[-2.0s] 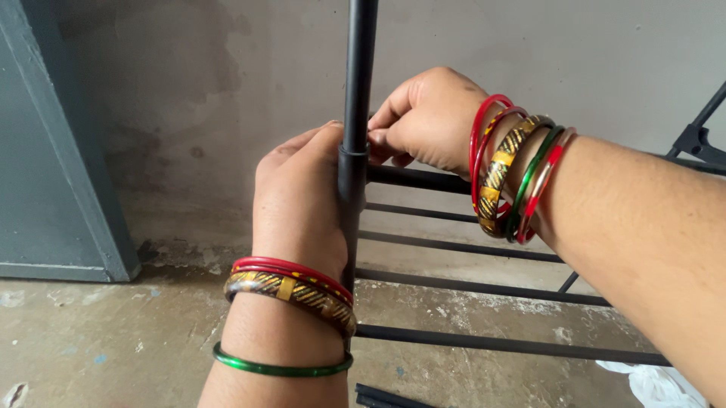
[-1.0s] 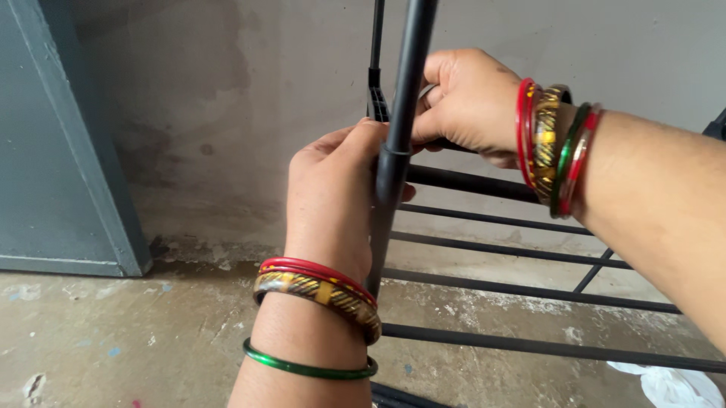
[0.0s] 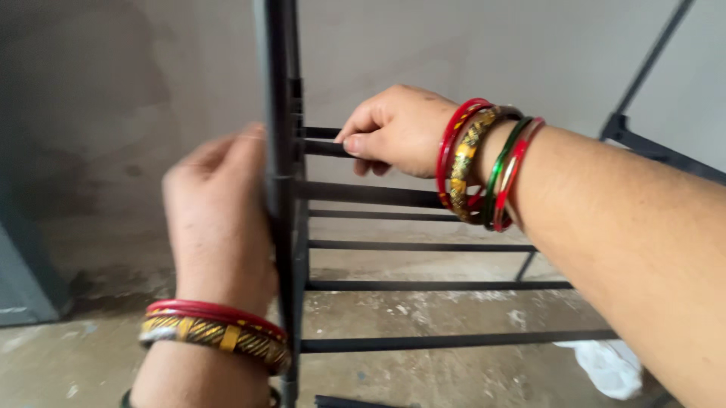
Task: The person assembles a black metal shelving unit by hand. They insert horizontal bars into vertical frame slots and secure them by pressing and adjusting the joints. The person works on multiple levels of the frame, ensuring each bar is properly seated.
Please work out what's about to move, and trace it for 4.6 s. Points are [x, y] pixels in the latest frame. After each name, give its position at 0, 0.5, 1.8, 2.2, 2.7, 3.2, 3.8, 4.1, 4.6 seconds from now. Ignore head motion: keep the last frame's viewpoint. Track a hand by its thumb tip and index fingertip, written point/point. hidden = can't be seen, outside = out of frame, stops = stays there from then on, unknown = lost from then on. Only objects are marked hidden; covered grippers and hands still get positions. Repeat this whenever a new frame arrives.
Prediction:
black shelving rack frame: [431, 283] [658, 220] outside outside [689, 277] [658, 278] [624, 280] [550, 248] [524, 249]
black metal rod: [425, 198] [425, 198] [649, 221] [495, 214] [483, 209] [476, 210] [505, 203] [478, 209] [442, 212]
black metal rod: [420, 156] [435, 171] stops
left hand: [251, 118]/[270, 129] [542, 160]/[565, 65] outside/[710, 228] [722, 227]/[716, 229] outside/[711, 224] [724, 223]/[708, 227] outside/[712, 219] [698, 230]/[629, 218] [662, 227]/[609, 228]
right hand: [347, 142]/[342, 146] [657, 202]/[637, 181] outside outside outside outside/[723, 227] outside/[714, 229] outside outside/[721, 228]

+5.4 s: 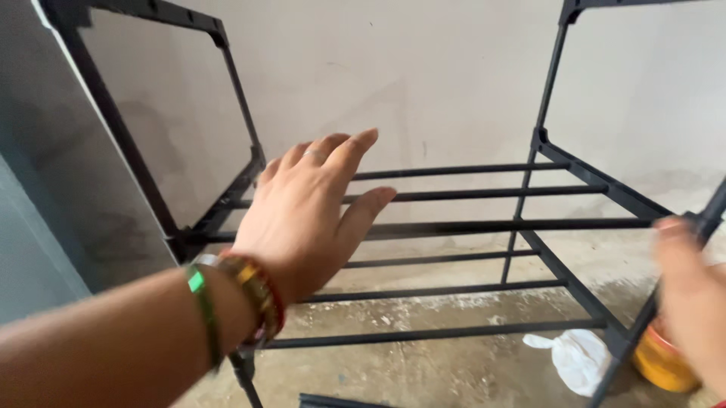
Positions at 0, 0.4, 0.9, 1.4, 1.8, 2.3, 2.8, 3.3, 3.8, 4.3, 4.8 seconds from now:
black shelving rack frame: [414, 260] [398, 254] [398, 254] [401, 259] [392, 254] [394, 251] [388, 252] [395, 251] stops
black metal rod: [414, 172] [414, 172] [414, 172] [414, 172] [351, 158] [354, 149] [362, 144] [364, 145] [363, 157] [364, 147] [366, 154]
left hand: [389, 191]/[370, 129] outside [146, 175]/[181, 172] [223, 175]/[234, 164] [228, 165]/[238, 165] [236, 165]/[245, 162] [234, 172]/[258, 156] [245, 172]/[261, 155] [244, 172]/[252, 158] [251, 175]/[269, 157] [251, 172]/[263, 155]
right hand: [626, 222]/[647, 176] [423, 222]/[431, 223] [374, 187]/[381, 193] [291, 177]/[292, 157] [266, 175]/[261, 167] [272, 151]/[268, 148] [278, 147]/[280, 142] [288, 153]/[283, 145] [272, 143]/[281, 142] [285, 150]/[281, 143] [289, 162]/[286, 153]

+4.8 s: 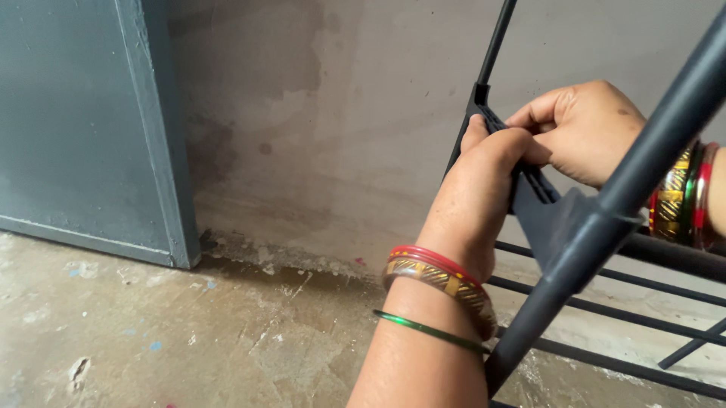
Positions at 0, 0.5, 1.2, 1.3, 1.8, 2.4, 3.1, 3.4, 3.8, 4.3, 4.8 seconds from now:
black shelving rack frame: [573, 301] [576, 303] [588, 306] [593, 307] [586, 305] [589, 307] [601, 303] [589, 297] [592, 298] [599, 304] [597, 303]
black metal rod: [596, 164] [591, 151] [580, 145] [579, 146] [584, 151] [589, 150] [659, 172] [635, 166] [632, 164] [660, 165] [661, 172]
left hand: [542, 145]/[485, 124] [537, 138]/[533, 125] [544, 150]/[528, 125] [543, 144]/[499, 118] [541, 145]/[491, 120] [542, 140]/[483, 116] [514, 139]/[523, 144] [512, 134]/[521, 144] [517, 137]/[522, 142] [520, 135]/[526, 147] [525, 132]/[522, 133]
right hand: [519, 146]/[508, 131] [520, 120]/[505, 109] [519, 123]/[511, 117] [519, 126]/[510, 119] [517, 137]/[506, 124] [532, 120]/[538, 90] [519, 150]/[513, 130] [507, 138]/[497, 130] [501, 134]/[490, 142] [532, 143]/[528, 136] [521, 133]/[521, 155]

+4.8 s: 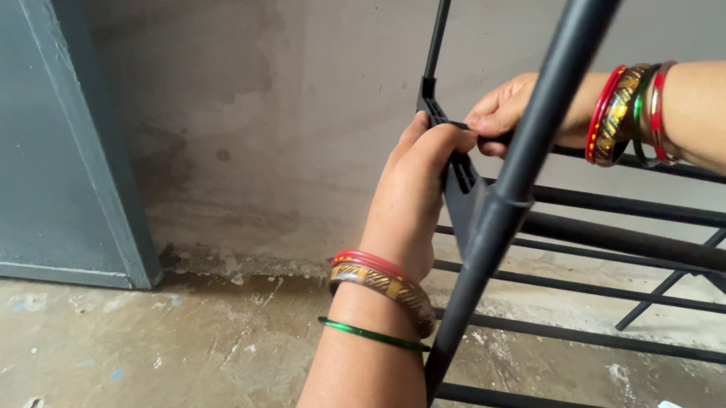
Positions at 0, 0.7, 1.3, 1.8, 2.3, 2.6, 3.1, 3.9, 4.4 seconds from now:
black shelving rack frame: [544, 283] [611, 298] [619, 310] [610, 319] [602, 329] [601, 318] [594, 321] [587, 318] [585, 318]
black metal rod: [624, 206] [698, 231] [692, 218] [605, 195] [603, 203] [614, 207] [591, 193] [598, 193] [595, 189]
black metal rod: [590, 155] outside stops
left hand: [457, 129]/[459, 128] [449, 141]/[450, 175] [457, 150]/[459, 186] [456, 149]/[475, 184] [457, 154]/[473, 166] [450, 156]/[468, 170] [451, 158]/[475, 169] [445, 147]/[464, 164] [438, 147]/[456, 163]
right hand: [465, 127]/[469, 147] [523, 210]/[492, 198] [532, 200]/[501, 185] [458, 175]/[443, 193] [463, 160]/[453, 175] [456, 170]/[444, 192] [460, 167]/[464, 185] [468, 160]/[457, 166] [468, 157]/[455, 162]

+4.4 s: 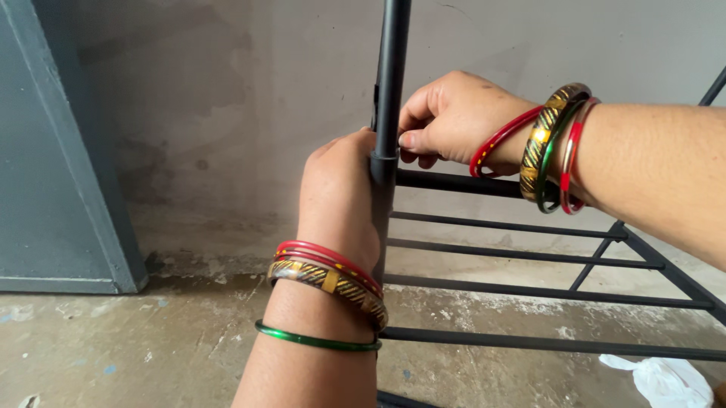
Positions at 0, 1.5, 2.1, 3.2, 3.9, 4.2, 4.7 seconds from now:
black shelving rack frame: [488, 252] [487, 253] [491, 250] [546, 237] [560, 238] [555, 245] outside
black metal rod: [510, 188] [510, 188] [510, 188] outside [718, 199] [631, 232] outside
black metal rod: [493, 156] [481, 156] [480, 158] [612, 178] stops
left hand: [372, 130]/[387, 142] [378, 135]/[399, 140] [384, 136]/[398, 147] [355, 53]/[384, 125] [427, 151]/[404, 120] [396, 169]/[399, 148] [531, 135]/outside
right hand: [403, 140]/[395, 146] [398, 141]/[396, 143] [405, 141]/[410, 159] [580, 229]/[558, 194] outside/[718, 247] outside/[705, 267] outside

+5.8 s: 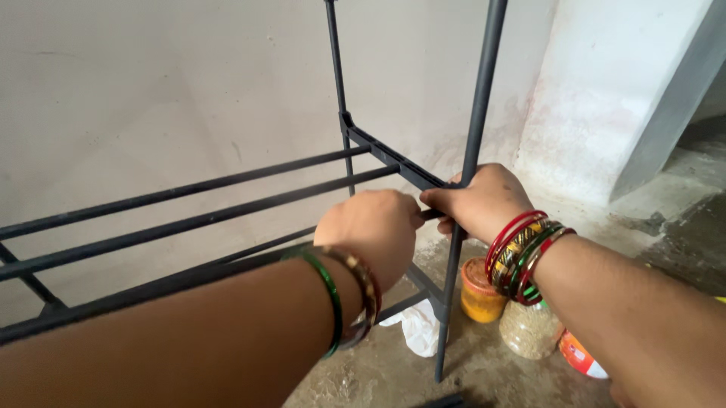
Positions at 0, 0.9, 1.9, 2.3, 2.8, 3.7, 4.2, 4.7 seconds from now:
black shelving rack frame: [272, 244] [228, 277] [238, 272] [235, 271] [227, 251] [208, 278] [211, 280] [194, 286]
black metal rod: [227, 270] [209, 263] [201, 267] [189, 256] [197, 260] [198, 261] [200, 264] [192, 268]
left hand: [409, 221]/[407, 227] [407, 213]/[394, 218] [396, 214]/[393, 215] [385, 209]/[393, 204] [380, 209]/[391, 201] [376, 211]/[386, 201] [381, 224]/[392, 203] [384, 226]/[397, 205]
right hand: [427, 194]/[439, 210] [424, 177]/[422, 206] [420, 178]/[413, 211] [409, 174]/[410, 219] [419, 186]/[413, 191] [422, 199]/[425, 194] [419, 197]/[416, 187] [425, 175]/[419, 191]

